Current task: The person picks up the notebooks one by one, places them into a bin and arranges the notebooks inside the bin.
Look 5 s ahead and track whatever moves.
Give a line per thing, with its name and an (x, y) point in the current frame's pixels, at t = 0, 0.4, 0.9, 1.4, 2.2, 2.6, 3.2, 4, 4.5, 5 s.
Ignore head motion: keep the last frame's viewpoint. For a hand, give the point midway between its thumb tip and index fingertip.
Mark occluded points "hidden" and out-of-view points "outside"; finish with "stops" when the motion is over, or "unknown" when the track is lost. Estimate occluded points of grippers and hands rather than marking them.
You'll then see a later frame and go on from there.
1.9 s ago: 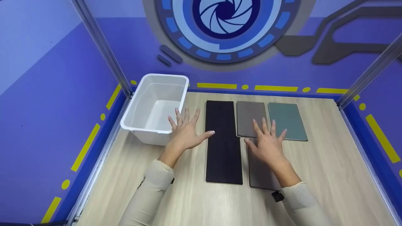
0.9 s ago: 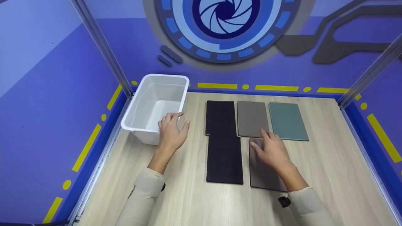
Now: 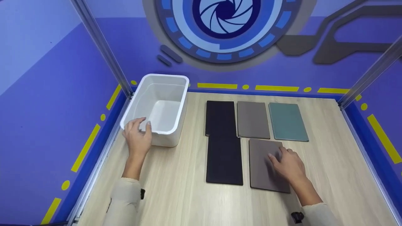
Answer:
left hand: (151, 123) (130, 125) (127, 126) (128, 125) stops
right hand: (277, 154) (280, 161) (281, 164) stops

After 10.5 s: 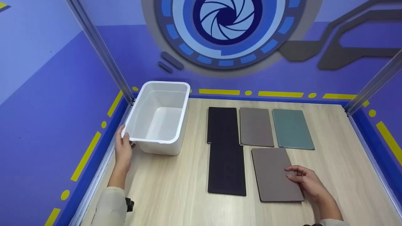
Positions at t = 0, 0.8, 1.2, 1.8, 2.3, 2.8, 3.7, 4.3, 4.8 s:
white plastic bin: (158, 117) (166, 120) stops
left hand: (127, 131) (137, 134) (140, 136) stops

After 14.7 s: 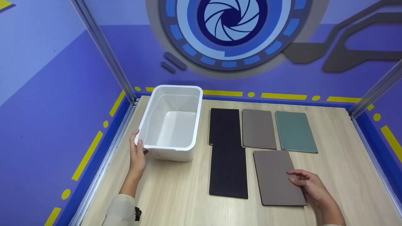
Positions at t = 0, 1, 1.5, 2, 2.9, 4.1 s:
gray-brown notebook: (278, 178) (278, 178) (279, 178) (281, 179) (280, 176) (266, 156)
right hand: (289, 178) (289, 178) (291, 176) (293, 177) (293, 174) (280, 156)

